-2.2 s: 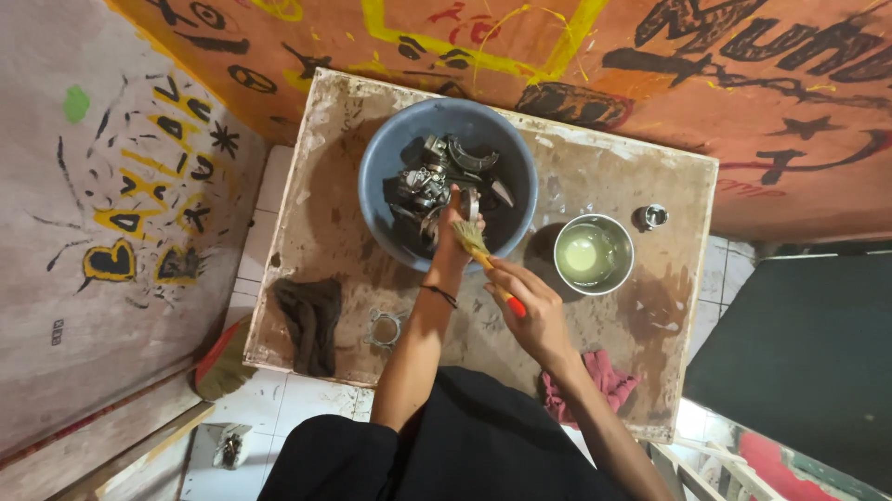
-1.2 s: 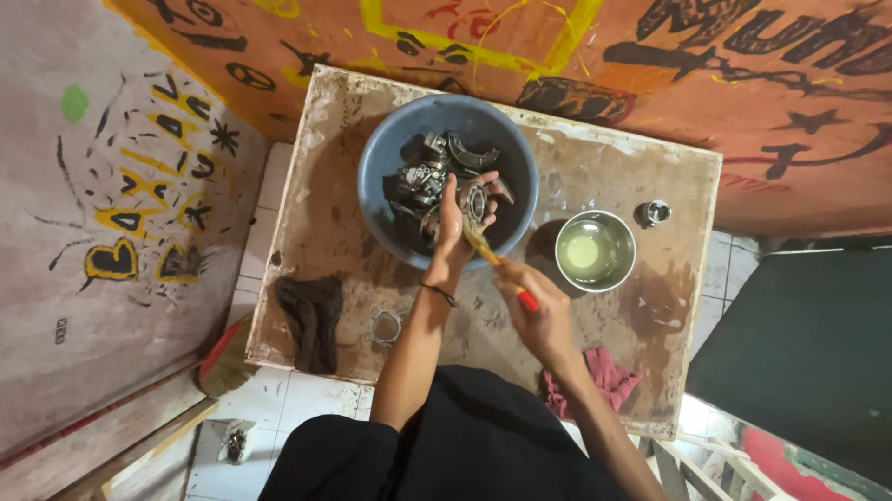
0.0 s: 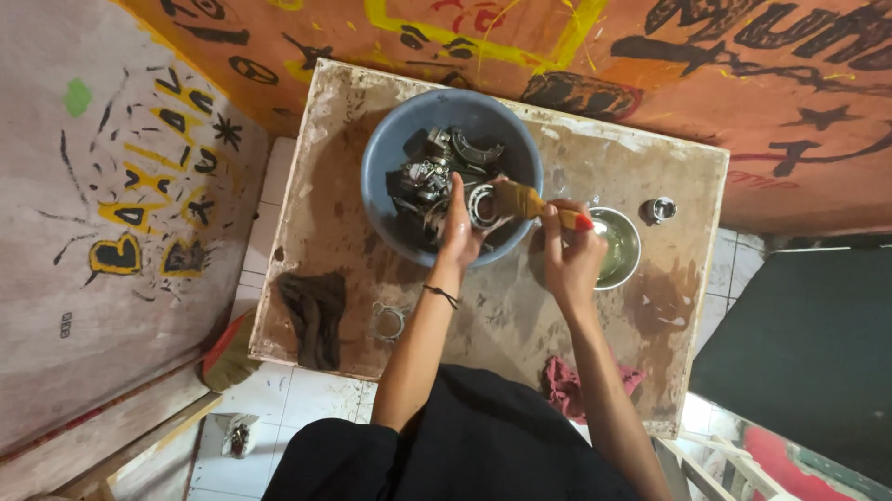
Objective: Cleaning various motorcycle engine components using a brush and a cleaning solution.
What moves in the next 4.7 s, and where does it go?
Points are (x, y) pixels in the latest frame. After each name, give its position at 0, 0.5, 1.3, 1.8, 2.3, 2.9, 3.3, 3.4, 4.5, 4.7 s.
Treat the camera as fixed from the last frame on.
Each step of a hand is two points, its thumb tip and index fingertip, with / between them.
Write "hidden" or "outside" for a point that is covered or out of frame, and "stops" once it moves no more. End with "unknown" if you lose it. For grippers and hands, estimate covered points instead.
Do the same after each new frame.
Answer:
yellow paintbrush with red tip: (541, 209) (540, 210) (529, 234) (544, 244) (539, 239) (544, 216) (534, 221) (542, 220) (544, 222) (534, 211)
left hand: (450, 175)/(504, 180) (449, 179)/(496, 175) (457, 172)/(474, 185) (453, 165)/(470, 173) (445, 168)/(481, 169) (449, 171)/(501, 169) (443, 176)/(495, 178) (441, 177)/(491, 182) (449, 170)/(506, 185) (464, 173)/(508, 177)
right hand: (548, 208)/(546, 205) (543, 214)/(543, 209) (538, 247)/(543, 235) (567, 251)/(563, 244) (567, 239)/(556, 235) (564, 212)/(556, 211) (552, 215)/(549, 210) (561, 216)/(556, 213) (551, 226)/(551, 219) (538, 219)/(541, 209)

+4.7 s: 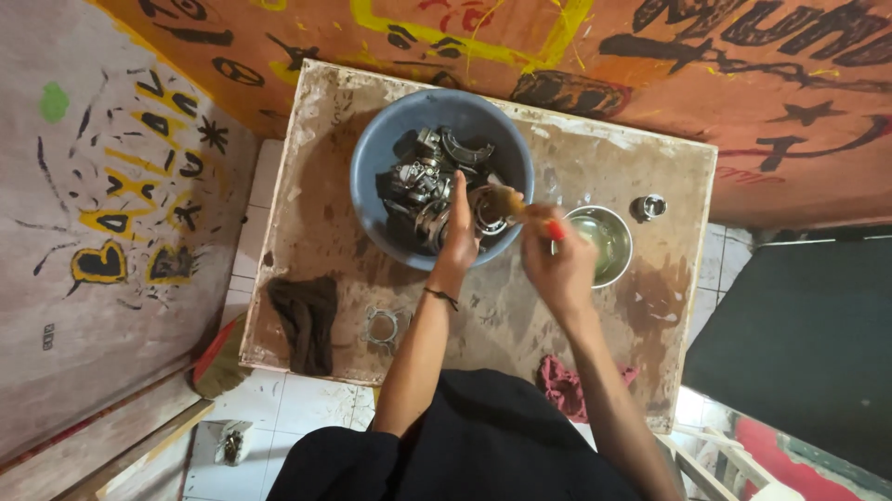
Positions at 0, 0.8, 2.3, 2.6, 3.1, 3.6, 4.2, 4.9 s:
yellow paintbrush with red tip: (523, 212) (516, 239) (530, 230) (496, 248) (496, 245) (498, 232) (490, 252) (530, 225)
left hand: (452, 173)/(496, 176) (441, 168)/(497, 183) (438, 176)/(499, 193) (445, 177)/(512, 201) (446, 181)/(506, 203) (443, 183)/(502, 194) (435, 187)/(498, 197) (432, 188)/(488, 195)
right hand: (527, 219)/(530, 210) (526, 247)/(530, 232) (536, 240)/(539, 228) (510, 264)/(513, 248) (504, 260)/(509, 244) (502, 248)/(506, 235) (494, 264)/(497, 252) (535, 233)/(540, 224)

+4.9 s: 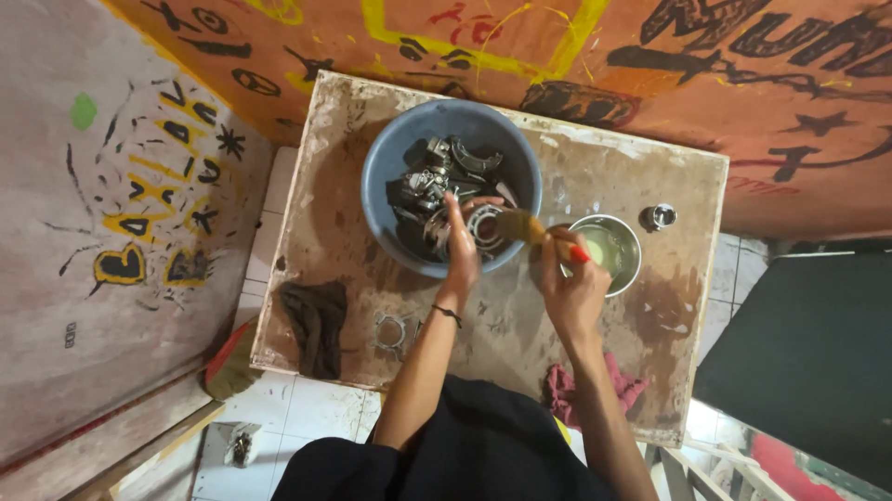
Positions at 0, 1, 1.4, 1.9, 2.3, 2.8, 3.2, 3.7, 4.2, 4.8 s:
yellow paintbrush with red tip: (539, 234) (546, 228) (550, 239) (620, 252) (616, 263) (639, 264) (560, 222) (577, 222) (577, 224) (581, 216)
round steel ball bearing: (486, 225) (489, 219) (491, 222) (471, 231) (473, 236) (481, 239) (489, 224) (494, 219) (497, 213) (496, 207)
left hand: (444, 197)/(499, 205) (451, 192)/(484, 205) (454, 191)/(500, 203) (449, 201)/(480, 212) (478, 224)/(476, 220) (487, 228)/(483, 225) (502, 232)/(498, 218) (502, 230)/(501, 195) (501, 222)/(502, 183) (497, 218)/(497, 171)
right hand: (544, 241)/(549, 233) (549, 239)/(552, 229) (550, 247)/(554, 237) (621, 253)/(625, 248) (623, 258)/(629, 262) (651, 262)/(651, 264) (590, 224)/(584, 219) (606, 224)/(593, 220) (601, 223)/(588, 223) (604, 218)/(596, 215)

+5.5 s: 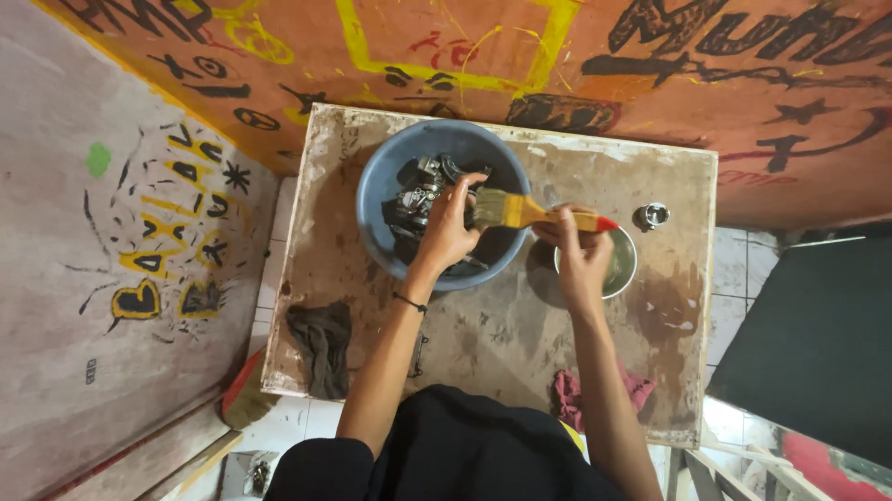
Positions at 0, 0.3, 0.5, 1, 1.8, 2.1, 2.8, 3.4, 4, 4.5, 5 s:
yellow paintbrush with red tip: (544, 216) (574, 217) (542, 211) (539, 215) (565, 212) (554, 214) (558, 213) (535, 218) (548, 216) (553, 213) (564, 211)
right hand: (573, 214)/(566, 208) (598, 214)/(590, 210) (575, 207)/(565, 203) (571, 210)/(561, 208) (590, 210)/(581, 207) (579, 212)/(569, 209) (584, 214)/(574, 211) (556, 215)/(551, 210) (568, 215)/(564, 210) (573, 212)/(570, 208) (579, 209)/(575, 204)

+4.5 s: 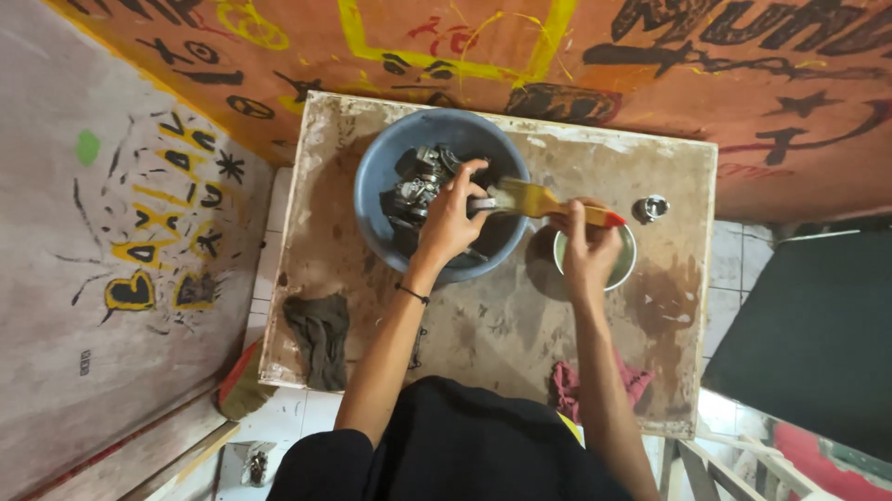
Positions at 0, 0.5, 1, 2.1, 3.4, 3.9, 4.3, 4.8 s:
yellow paintbrush with red tip: (555, 206) (566, 203) (559, 206) (612, 259) (614, 270) (618, 274) (622, 272) (618, 262)
round steel ball bearing: (484, 203) (482, 198) (480, 200) (452, 232) (459, 234) (459, 235) (464, 233) (470, 233)
left hand: (483, 213)/(482, 164) (489, 205)/(480, 160) (487, 206)/(480, 163) (464, 237)/(448, 204) (467, 238)/(457, 209) (469, 240)/(460, 211) (473, 237)/(464, 212) (477, 240)/(468, 213)
right hand: (575, 205)/(572, 200) (581, 201)/(578, 197) (571, 201)/(564, 201) (621, 254)/(621, 254) (626, 264)/(622, 265) (625, 266)/(620, 269) (629, 268)/(623, 269) (624, 260)/(628, 261)

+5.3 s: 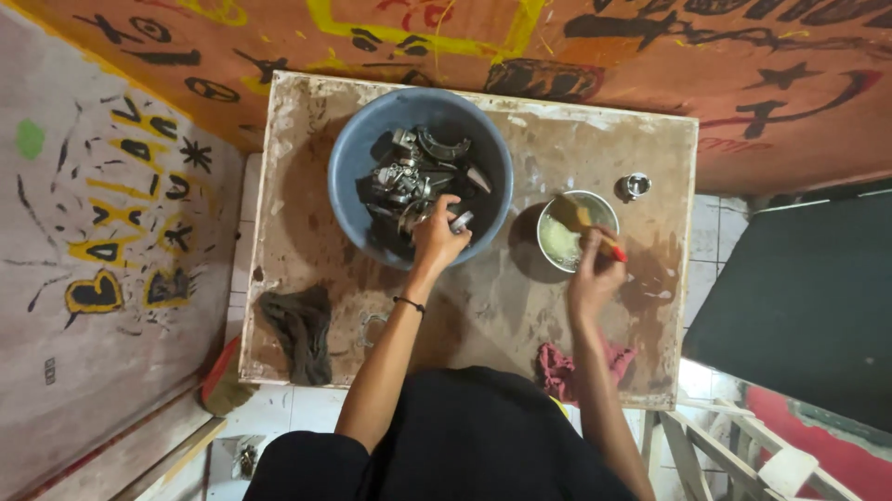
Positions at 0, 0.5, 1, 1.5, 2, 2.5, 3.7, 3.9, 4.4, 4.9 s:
yellow paintbrush with red tip: (588, 230) (461, 229) (510, 214) (459, 238) (480, 215) (484, 220) (492, 218) (497, 193) (505, 198) (505, 195)
round steel ball bearing: (460, 221) (446, 207) (445, 196) (435, 191) (439, 195) (434, 195) (439, 195) (453, 200) (457, 208) (463, 203)
left hand: (466, 232)/(457, 201) (452, 211)/(433, 160) (448, 203)/(451, 170) (412, 173)/(431, 164) (413, 178)/(436, 169) (408, 179)/(433, 174) (419, 166)/(461, 162) (435, 171)/(473, 169) (432, 182)/(462, 181) (430, 174)/(469, 179)
right hand: (594, 234)/(595, 226) (467, 240)/(467, 229) (517, 221)/(514, 215) (462, 256)/(466, 245) (481, 231)/(484, 216) (483, 230)/(483, 217) (503, 223)/(499, 219) (501, 193)/(502, 189) (507, 206)/(507, 202) (507, 203)/(507, 197)

